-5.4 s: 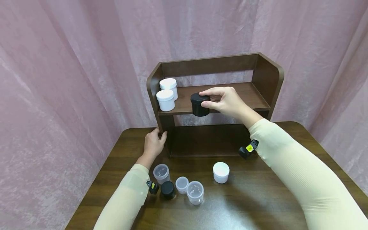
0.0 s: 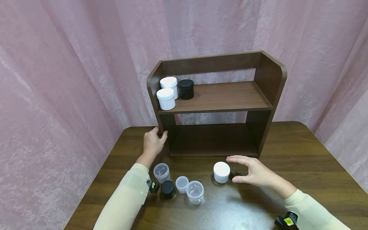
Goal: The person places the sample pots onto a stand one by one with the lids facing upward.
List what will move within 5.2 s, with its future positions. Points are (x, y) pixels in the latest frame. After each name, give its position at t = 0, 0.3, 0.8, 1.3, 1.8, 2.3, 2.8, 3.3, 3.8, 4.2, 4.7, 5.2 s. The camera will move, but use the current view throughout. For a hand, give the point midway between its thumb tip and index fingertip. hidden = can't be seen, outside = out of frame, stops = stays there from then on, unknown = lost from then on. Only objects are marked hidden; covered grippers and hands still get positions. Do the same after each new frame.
white sample pot: (221, 172) (221, 172) (222, 173) (222, 173) (222, 174) (222, 174) (222, 173) (221, 166) (222, 159) (221, 151) (219, 141) (215, 129)
right hand: (228, 169) (225, 171) (221, 171) (221, 171) (220, 173) (220, 171) (220, 168) (221, 162) (222, 156) (222, 148) (219, 138) (216, 125)

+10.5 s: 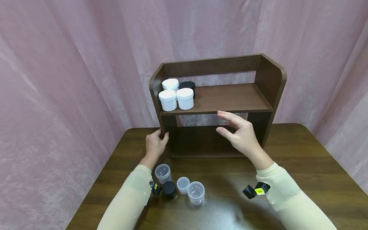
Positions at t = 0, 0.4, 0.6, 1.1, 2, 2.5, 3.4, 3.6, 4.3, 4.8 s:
large clear sample pot: (196, 193) (196, 193) (196, 193) (196, 193) (196, 193) (196, 192) (197, 192) (197, 192) (201, 191) (203, 186)
right hand: (215, 122) (220, 150) (216, 160) (206, 175) (196, 188) (195, 190) (196, 191) (196, 191) (198, 187) (202, 181)

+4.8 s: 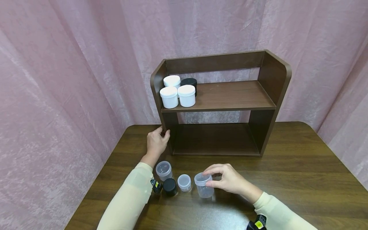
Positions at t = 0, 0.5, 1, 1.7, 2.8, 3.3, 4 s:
large clear sample pot: (204, 185) (208, 178) (213, 164) (218, 145) (222, 107) (216, 95) (213, 93)
right hand: (202, 179) (207, 170) (213, 158) (219, 142) (223, 103) (216, 91) (211, 89)

